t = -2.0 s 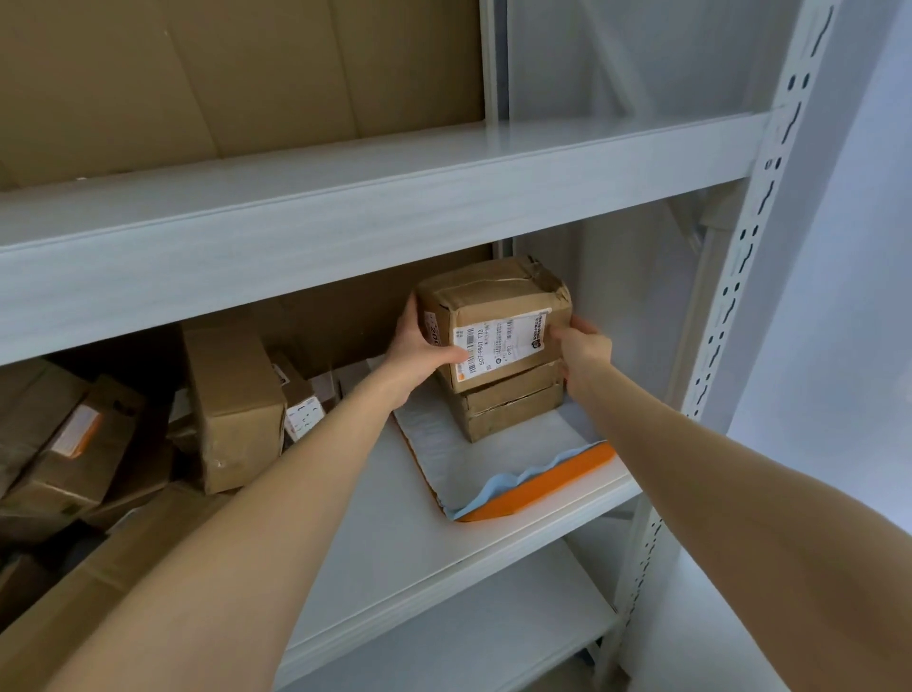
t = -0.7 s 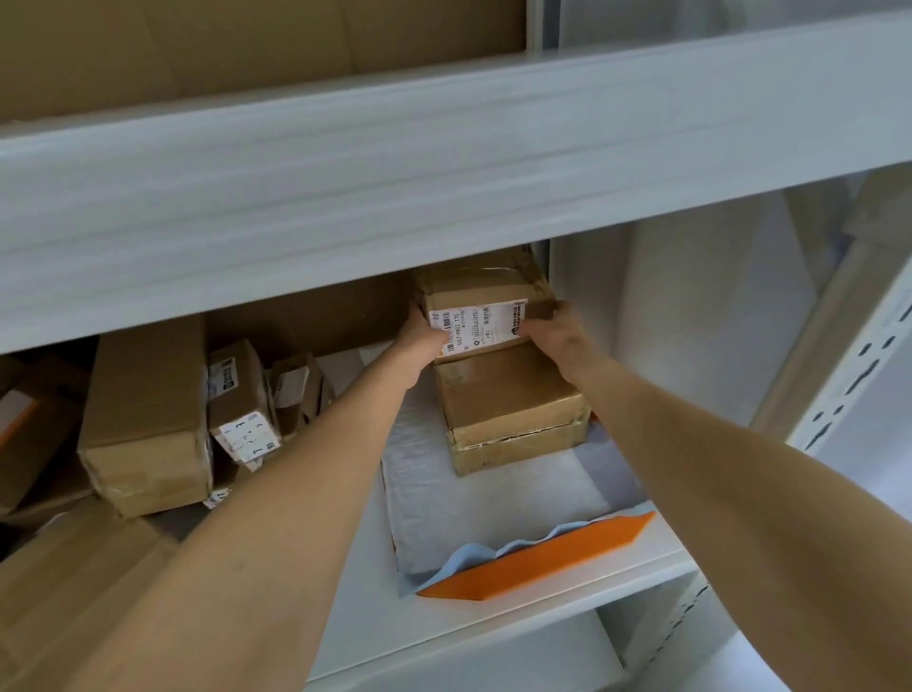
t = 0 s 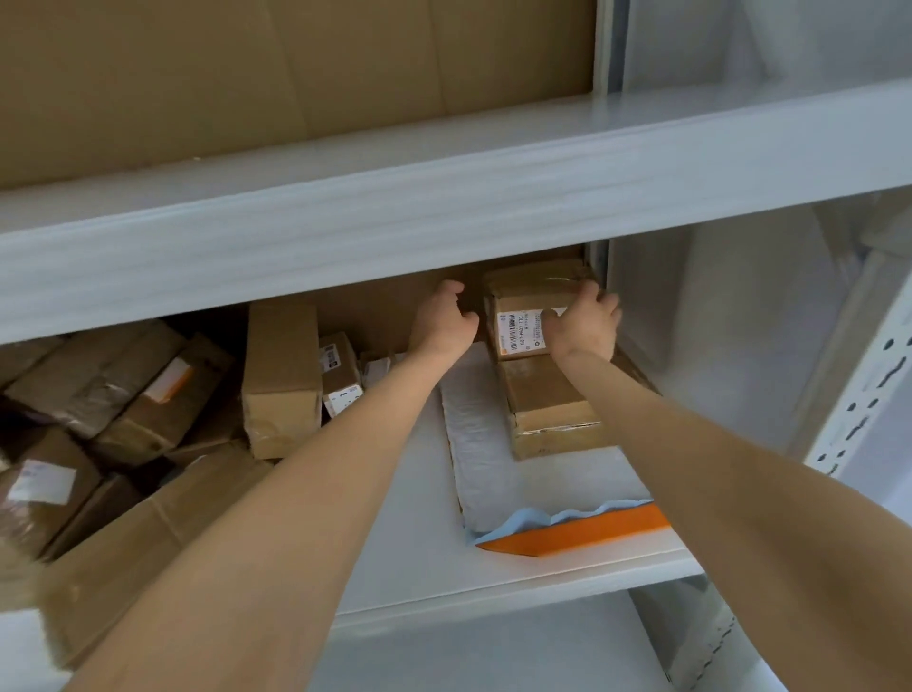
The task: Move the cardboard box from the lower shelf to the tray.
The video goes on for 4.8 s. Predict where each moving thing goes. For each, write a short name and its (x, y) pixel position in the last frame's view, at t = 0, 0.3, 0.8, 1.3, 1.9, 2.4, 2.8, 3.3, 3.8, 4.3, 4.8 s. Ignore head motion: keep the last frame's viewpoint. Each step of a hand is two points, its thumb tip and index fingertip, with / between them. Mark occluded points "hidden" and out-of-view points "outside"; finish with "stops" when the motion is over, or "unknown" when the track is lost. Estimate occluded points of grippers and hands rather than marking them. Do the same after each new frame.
wide plain cardboard box: (282, 374) (282, 374) (282, 374) (282, 374) (277, 376) (235, 369) (218, 366) (170, 359) (276, 375) (490, 337) (569, 354)
left hand: (467, 310)/(458, 281) (370, 318)/(375, 287) (160, 370)/(177, 358) (137, 433)/(146, 396) (175, 408)/(177, 381) (159, 352)/(182, 361) (156, 342)/(177, 352) (90, 335)/(119, 343) (223, 356)/(234, 356) (372, 326)/(368, 329) (498, 354)/(485, 351)
right hand: (552, 310)/(586, 288) (413, 313)/(433, 281) (198, 359)/(204, 319) (166, 459)/(184, 448) (237, 371)/(326, 343) (242, 351)/(274, 356) (253, 326)/(271, 346) (282, 337)/(325, 348) (293, 332)/(319, 358) (491, 323)/(519, 362) (577, 333)/(599, 369)

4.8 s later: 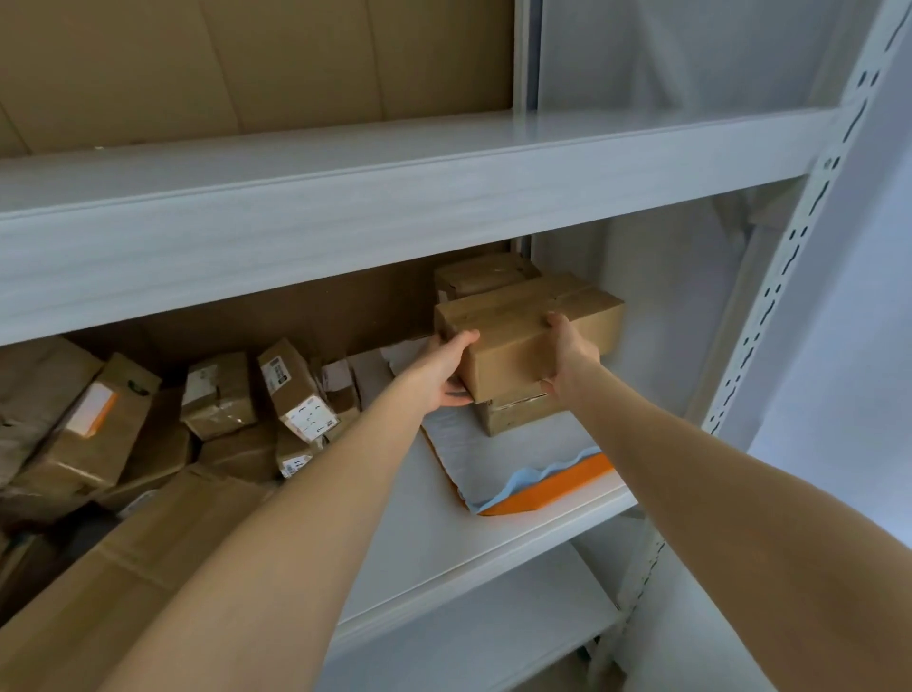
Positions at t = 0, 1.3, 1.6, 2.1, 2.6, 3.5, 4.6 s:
small box with white label and blue sticker: (338, 385) (338, 385) (338, 385) (331, 405) (326, 405) (325, 359) (471, 373)
narrow box with red-printed tape: (296, 391) (296, 391) (296, 391) (293, 392) (284, 392) (277, 426) (272, 401)
left hand: (481, 334)/(458, 336) (204, 355)/(225, 343) (230, 392)/(204, 390) (302, 388)/(271, 391) (296, 378)/(271, 372) (292, 358)/(259, 340) (449, 424)/(450, 374)
right hand: (545, 310)/(559, 341) (351, 335)/(375, 291) (335, 359)/(372, 361) (337, 379)/(343, 407) (317, 391)/(334, 415) (317, 396)/(351, 372) (519, 321)/(517, 337)

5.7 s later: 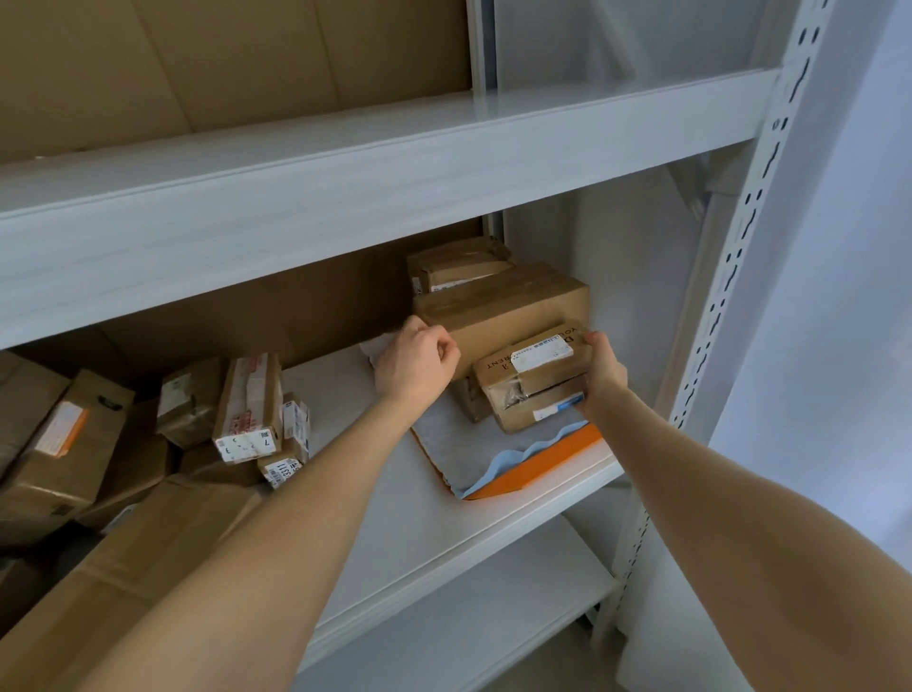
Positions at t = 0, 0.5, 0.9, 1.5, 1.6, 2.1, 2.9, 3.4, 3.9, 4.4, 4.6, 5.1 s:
narrow box with red-printed tape: (249, 407) (249, 407) (249, 407) (249, 407) (249, 407) (249, 407) (249, 407) (251, 392) (283, 431) stops
small taped cardboard box: (191, 401) (191, 401) (191, 401) (191, 401) (191, 401) (191, 401) (191, 401) (191, 401) (190, 392) (216, 408) (210, 412) (276, 365)
large taped cardboard box: (121, 578) (121, 578) (121, 578) (121, 578) (121, 578) (121, 578) (121, 578) (138, 631) (106, 626) stops
left hand: (450, 341)/(444, 348) (507, 384)/(496, 394) (507, 390)/(498, 389) (502, 399)/(491, 394) (496, 400)/(483, 392) (393, 385)/(401, 383) (113, 493)/(102, 464) (195, 523)/(169, 487) (153, 428)/(148, 419) (159, 419)/(157, 423) (152, 420)/(155, 426) (229, 361)/(225, 361)
right hand: (584, 331)/(575, 351) (578, 363)/(568, 367) (554, 370)/(576, 372) (563, 370)/(582, 370) (565, 366)/(592, 367) (477, 313)/(498, 286) (181, 439)/(223, 390) (232, 438)/(262, 389) (166, 416)/(202, 386) (209, 414)/(208, 431) (186, 410)/(216, 413) (284, 377)/(275, 389)

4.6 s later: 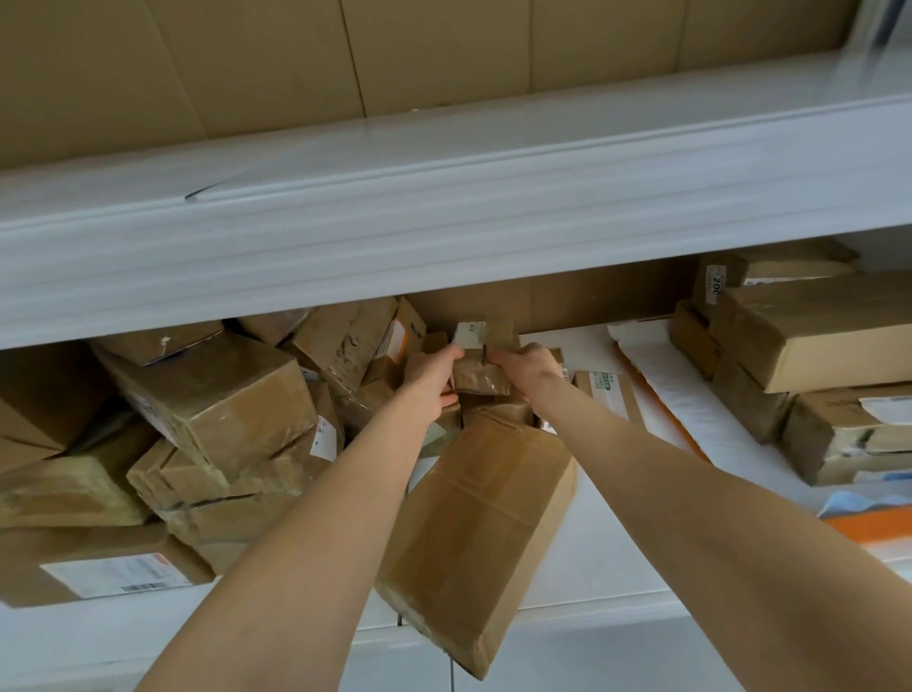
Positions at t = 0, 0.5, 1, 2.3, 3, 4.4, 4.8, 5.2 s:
small taped cardboard box: (482, 358) (554, 328) (653, 339) (682, 372) stops
long plain cardboard box: (496, 410) (496, 410) (496, 410) (496, 410) (496, 410) (499, 342) (519, 328) (586, 333)
large taped cardboard box: (476, 535) (476, 535) (476, 535) (476, 535) (484, 542) (511, 532) stops
left hand: (465, 353)/(457, 359) (562, 315)/(538, 315) (659, 341)/(637, 330) (571, 331)/(574, 316) (504, 447)/(469, 398) (488, 334)/(473, 337) (514, 318)/(481, 302) (581, 343)/(546, 319)
right hand: (490, 352)/(509, 361) (592, 343)/(579, 352) (717, 342)/(704, 356) (635, 335)/(660, 320) (525, 398)/(558, 402) (514, 359)/(519, 358) (532, 314)/(560, 320) (602, 333)/(633, 328)

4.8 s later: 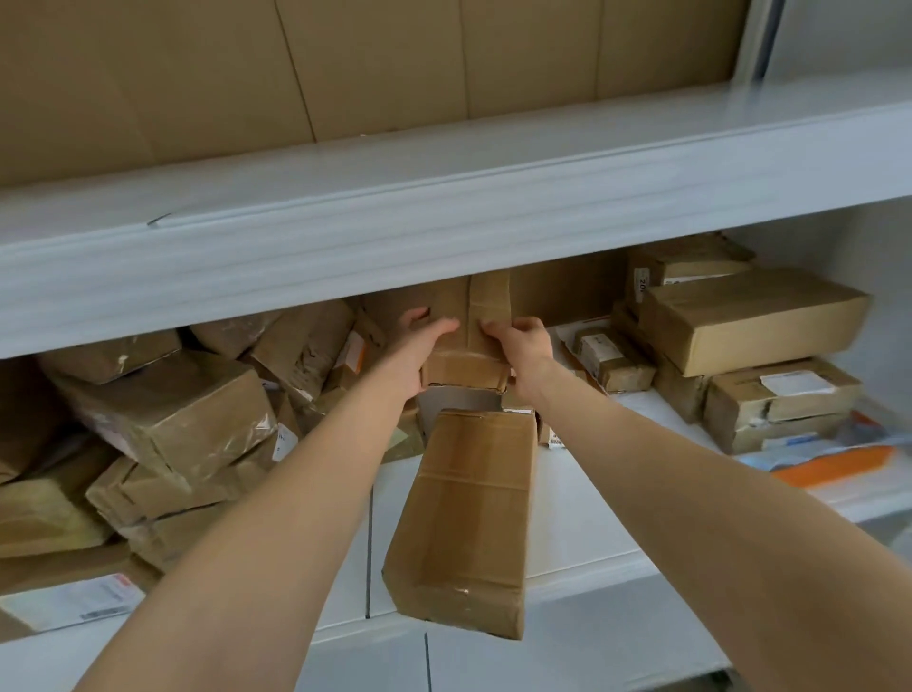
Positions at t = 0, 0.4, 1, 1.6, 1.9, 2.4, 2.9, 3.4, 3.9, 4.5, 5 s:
long plain cardboard box: (467, 331) (525, 331) (721, 279) (776, 260) (764, 269) stops
large taped cardboard box: (465, 521) (465, 521) (465, 521) (465, 521) (465, 521) (465, 521) (465, 521) (465, 521) (465, 521) (458, 514) (505, 434)
left hand: (461, 322)/(432, 309) (519, 341)/(490, 322) (703, 257)/(634, 280) (749, 245)/(707, 253) (734, 239)/(698, 258) (744, 270)/(697, 253) (736, 298)/(711, 285) (638, 307)/(641, 293) (508, 373)/(477, 359) (484, 490)/(441, 484) (465, 388)/(438, 404)
right hand: (478, 318)/(505, 322) (537, 331)/(568, 326) (752, 263)/(757, 298) (831, 247)/(876, 248) (812, 270)/(855, 262) (779, 286)/(809, 276) (756, 306)/(776, 292) (749, 301)/(747, 302) (570, 400)/(578, 397) (471, 480)/(500, 478) (504, 391)/(522, 411)

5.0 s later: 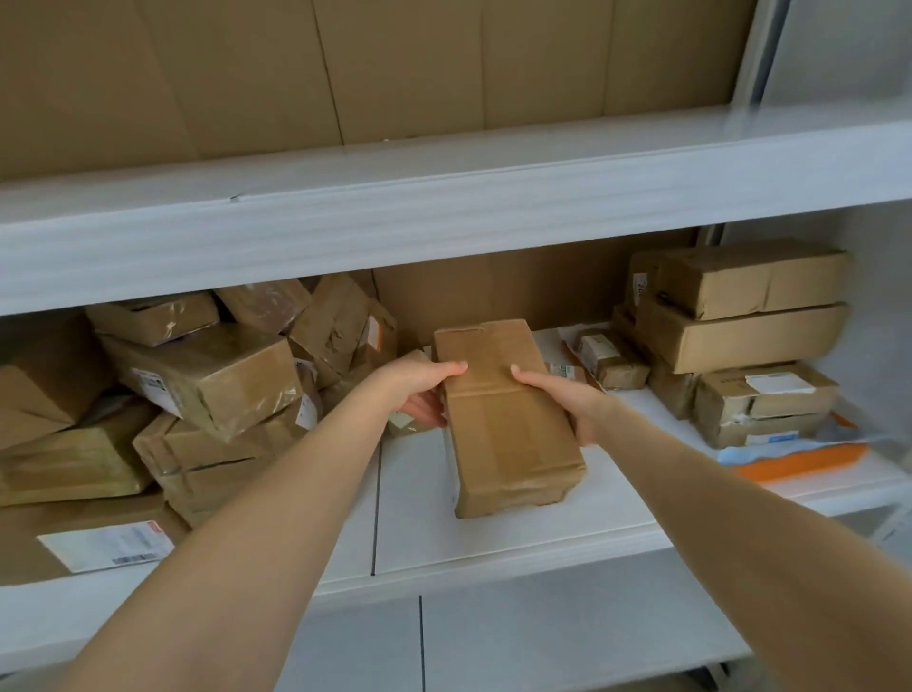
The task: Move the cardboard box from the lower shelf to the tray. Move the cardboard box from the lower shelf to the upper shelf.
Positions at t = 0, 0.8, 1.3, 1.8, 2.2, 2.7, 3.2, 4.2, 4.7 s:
large taped cardboard box: (504, 417) (494, 359) (565, 384) (775, 449) outside outside outside outside outside
left hand: (469, 369)/(444, 385) (475, 349)/(464, 346) (528, 414)/(503, 362) (696, 486)/(632, 400) (907, 491)/(794, 361) outside outside outside outside
right hand: (505, 372)/(521, 393) (507, 362)/(527, 380) (569, 414)/(577, 377) (751, 476)/(733, 421) outside outside outside outside outside

